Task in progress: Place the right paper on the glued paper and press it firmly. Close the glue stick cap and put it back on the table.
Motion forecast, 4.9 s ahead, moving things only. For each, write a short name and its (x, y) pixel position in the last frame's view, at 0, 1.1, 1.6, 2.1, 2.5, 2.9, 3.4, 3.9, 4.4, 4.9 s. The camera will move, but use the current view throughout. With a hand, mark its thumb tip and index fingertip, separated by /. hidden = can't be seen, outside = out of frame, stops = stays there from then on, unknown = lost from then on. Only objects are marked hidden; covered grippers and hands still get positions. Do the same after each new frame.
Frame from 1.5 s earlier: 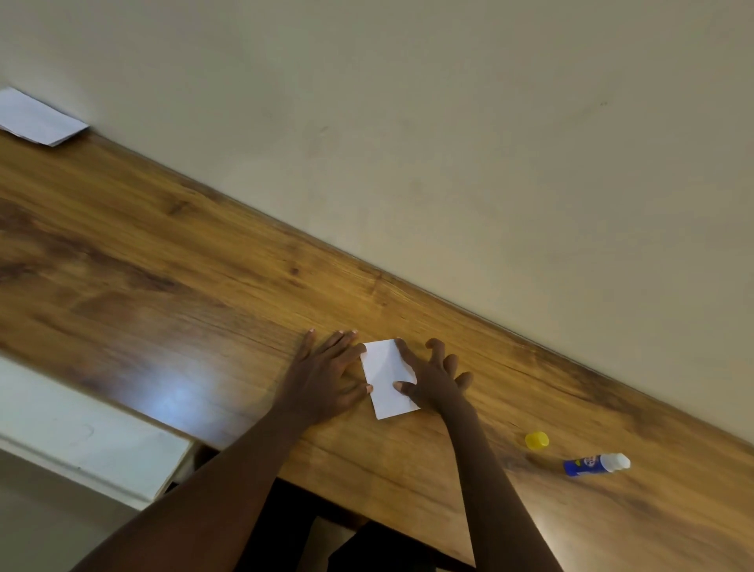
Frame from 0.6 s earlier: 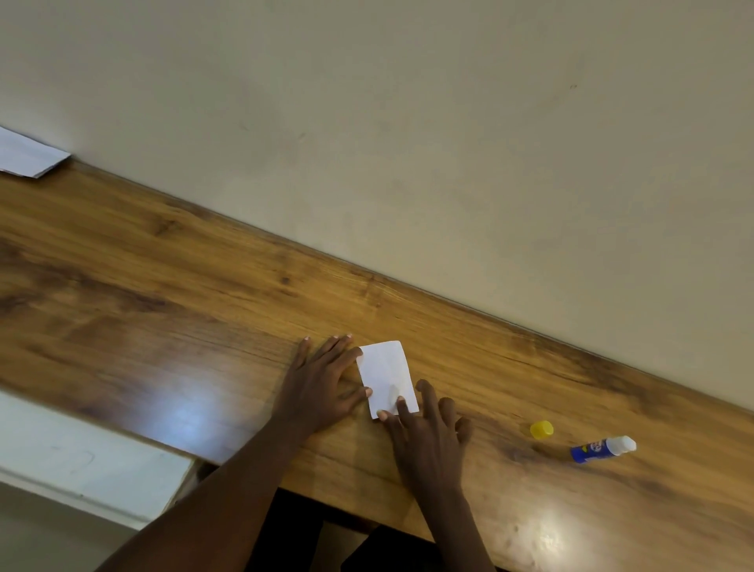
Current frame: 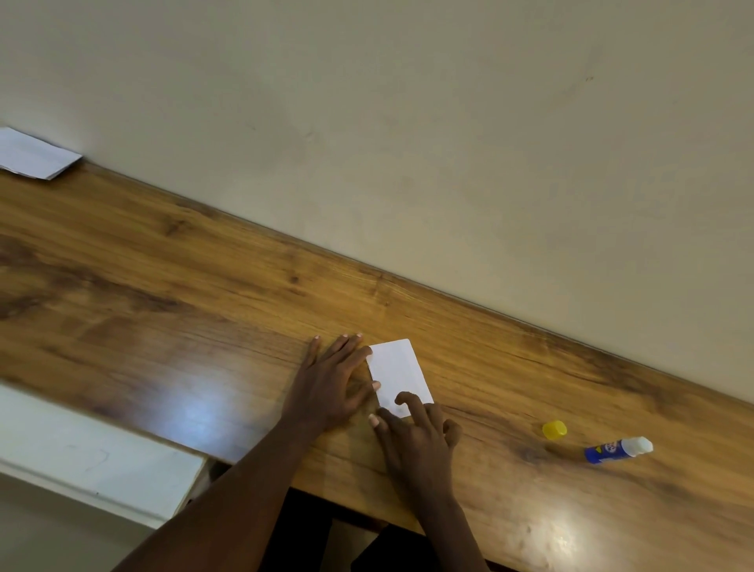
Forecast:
small white paper: (398, 379) (398, 379) (398, 379) (404, 371) (417, 356) (423, 346) (429, 344) stops
yellow glue stick cap: (554, 429) (554, 429) (554, 429) (554, 429) (554, 429) (554, 429) (554, 429) (550, 429) (601, 397) (559, 340)
left hand: (378, 380)/(371, 342) (373, 374)/(367, 337) (374, 377)/(369, 340) (374, 374)/(374, 336) (374, 373)/(376, 331) (372, 371)/(370, 329) (505, 407)/(487, 348) (547, 439)/(544, 404) (586, 444)/(612, 393) (555, 358)/(560, 336)
right hand: (373, 426)/(378, 420) (399, 369)/(414, 351) (382, 418)/(378, 407) (398, 397)/(397, 376) (407, 363)/(422, 347) (430, 356)/(438, 339) (612, 406)/(650, 385) (596, 456)/(626, 436) (614, 457)/(631, 444) (615, 444)/(630, 434)

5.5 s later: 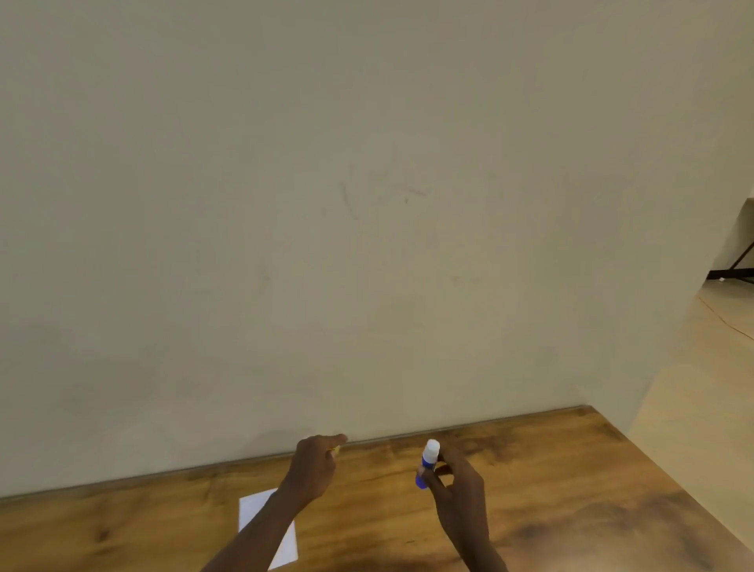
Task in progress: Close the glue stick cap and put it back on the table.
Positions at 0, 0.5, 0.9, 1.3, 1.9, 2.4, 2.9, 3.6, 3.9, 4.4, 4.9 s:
blue glue stick: (428, 463) (324, 348) (273, 283) (215, 259) (188, 212) (190, 212) (187, 215) (193, 216) (200, 212) (204, 203) (191, 208)
yellow glue stick cap: (336, 451) (265, 389) (139, 278) (164, 236) hidden hidden hidden hidden hidden hidden hidden
left hand: (323, 449)/(340, 435) (165, 336)/(195, 340) (206, 250)/(207, 262) (216, 210)/(228, 221) (173, 159)/(210, 184) (167, 165)/(203, 177) (169, 170)/(211, 184) (174, 165)/(207, 181) (182, 160)/(218, 177) (182, 149)/(219, 166) (173, 159)/(216, 174)
right hand: (417, 467)/(422, 452) (318, 343)/(327, 348) (258, 273)/(279, 278) (203, 254)/(215, 262) (215, 244)/(196, 253) (228, 242)/(210, 247) (220, 244)/(200, 249) (251, 235)/(204, 265) (232, 244)/(219, 246) (224, 249)/(224, 239) (217, 250)/(217, 250)

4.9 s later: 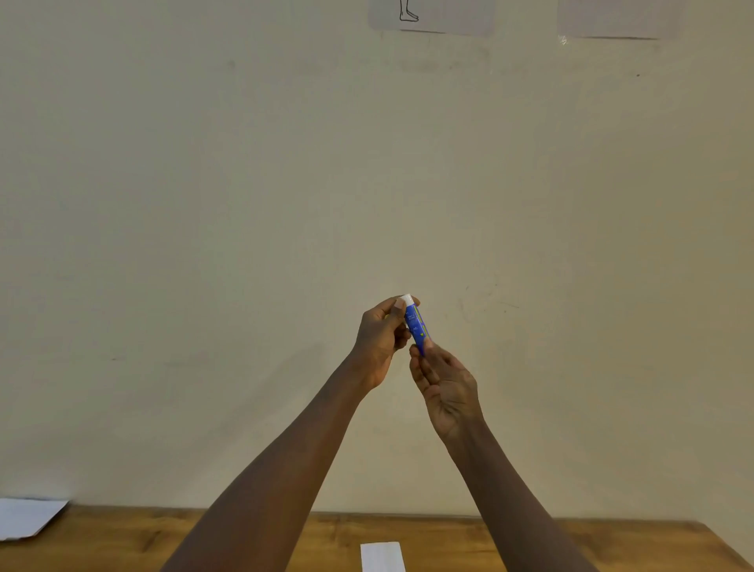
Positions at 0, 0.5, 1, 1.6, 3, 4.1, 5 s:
blue glue stick: (416, 324) (421, 328) (422, 319) (420, 318) (432, 318) (433, 393) (479, 564)
yellow glue stick cap: hidden hidden hidden (394, 288) (420, 293) (434, 365) (481, 544)
left hand: (405, 300)/(423, 306) (408, 301)/(427, 309) (408, 299)/(422, 296) (392, 283)/(390, 268) (418, 291)/(427, 279) (441, 370)/(433, 340) (369, 563)/(358, 526)
right hand: (420, 344)/(422, 345) (435, 337)/(425, 345) (435, 334)/(439, 340) (432, 335)/(436, 335) (445, 333)/(452, 336) (422, 400)/(436, 396) (469, 565)/(481, 561)

